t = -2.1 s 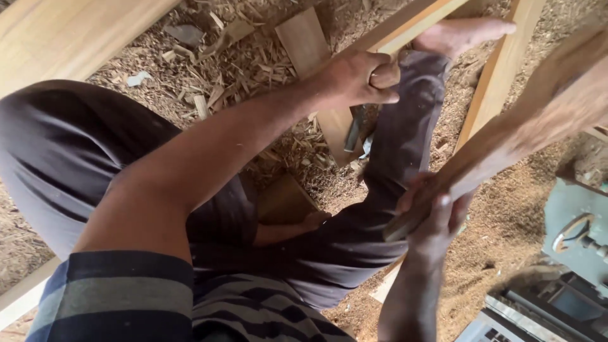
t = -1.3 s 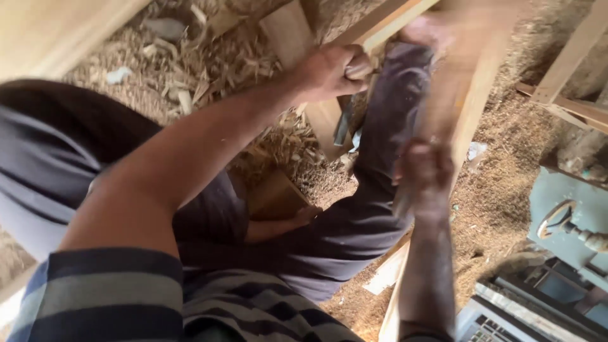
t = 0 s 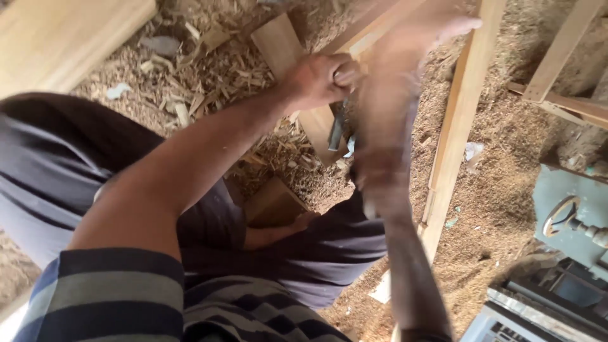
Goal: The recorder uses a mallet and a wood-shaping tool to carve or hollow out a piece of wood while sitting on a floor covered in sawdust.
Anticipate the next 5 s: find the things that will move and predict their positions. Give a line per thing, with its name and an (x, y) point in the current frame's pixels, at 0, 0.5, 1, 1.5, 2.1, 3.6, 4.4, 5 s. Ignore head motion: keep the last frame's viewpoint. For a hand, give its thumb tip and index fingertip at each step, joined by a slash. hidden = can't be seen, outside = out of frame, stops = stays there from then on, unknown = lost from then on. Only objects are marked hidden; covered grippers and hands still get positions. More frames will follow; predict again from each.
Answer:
wooden mallet: (389, 100) (379, 101) (365, 116) (345, 162) (345, 166) (325, 138) (320, 197) (319, 187)
chisel with thick round wooden handle: (344, 75) (339, 71) (338, 68) (336, 73) (377, 45) (287, 129) (283, 145) (382, 59)
left hand: (340, 94)/(342, 76) (343, 89)/(343, 70) (344, 90)/(345, 72) (343, 89)/(338, 79) (398, 77)/(392, 40) (318, 156)/(318, 135) (308, 157)/(302, 143) (373, 80)/(380, 53)
right hand: (370, 151)/(385, 129) (372, 153)/(383, 129) (364, 158)/(359, 137) (346, 191)/(342, 175) (346, 195)/(349, 175) (333, 212)/(355, 178) (323, 221)/(325, 199) (322, 210)/(312, 206)

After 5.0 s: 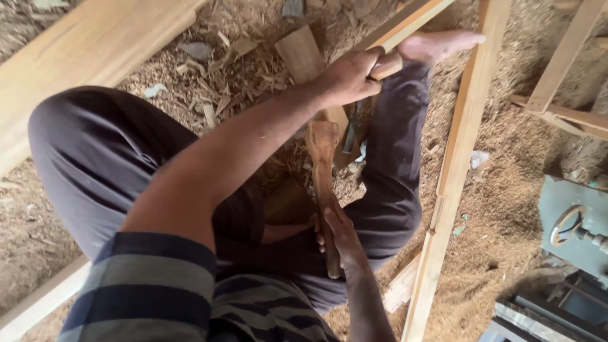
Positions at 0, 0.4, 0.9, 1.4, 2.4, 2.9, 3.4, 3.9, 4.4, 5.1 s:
wooden mallet: (324, 185) (323, 185) (327, 179) (326, 175) (549, 239) (528, 174) (514, 113) (395, 109) (439, 169) (547, 313)
chisel with thick round wooden handle: (383, 66) (362, 85) (375, 69) (420, 39) (389, 74) (382, 64) (370, 61) (364, 68) (397, 69) (371, 65)
left hand: (375, 84)/(381, 61) (363, 92)/(362, 73) (373, 91)/(381, 63) (411, 67)/(409, 39) (399, 98)/(396, 79) (394, 95)/(392, 57) (383, 87)/(386, 54) (370, 78)/(379, 55) (409, 91)/(409, 67) (388, 92)/(383, 69)
right hand: (327, 207)/(317, 206) (325, 205)/(321, 196) (327, 211)/(333, 192) (323, 205)/(332, 185) (444, 261)/(447, 240) (430, 186)/(445, 183) (401, 165)/(397, 151) (367, 160)/(363, 164) (386, 217)/(377, 211) (502, 275)/(487, 216)

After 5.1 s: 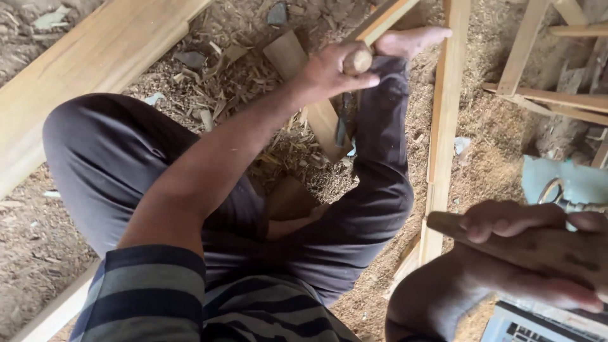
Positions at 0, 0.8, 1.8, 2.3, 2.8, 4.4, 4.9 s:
wooden mallet: (541, 252) (374, 89) (376, 130) (465, 152) (541, 213) (369, 111) (511, 160)
chisel with thick round wooden handle: (356, 63) (338, 74) (360, 54) (355, 31) (362, 51) hidden hidden
left hand: (375, 84)/(368, 65) (350, 85)/(351, 65) (369, 81)/(369, 59) (380, 59)/(374, 26) (384, 76)/(376, 54) (361, 95)/(365, 76) unknown
right hand: (498, 226)/(478, 179) (356, 150)/(366, 150) (362, 167)/(347, 177) (399, 216)/(381, 199) (452, 249)/(433, 206) (368, 161)/(401, 151) (441, 204)/(426, 177)

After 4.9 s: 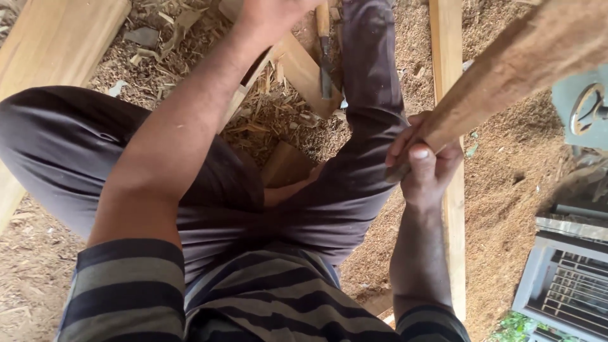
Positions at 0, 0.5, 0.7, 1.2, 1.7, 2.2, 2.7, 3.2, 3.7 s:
wooden mallet: (508, 76) (513, 106) (478, 57) (530, 119) (571, 101) (556, 62) (519, 41) (410, 8) (370, 74)
chisel with thick round wooden handle: hidden (307, 4) (315, 4) outside outside outside outside outside outside
right hand: (422, 150)/(408, 120) (437, 159)/(420, 117) (383, 117)/(391, 111) (460, 126)/(439, 85) (513, 101)/(509, 60) (398, 81)/(403, 77) (365, 81)/(365, 96) (335, 89)/(340, 80) (356, 136)/(346, 141)

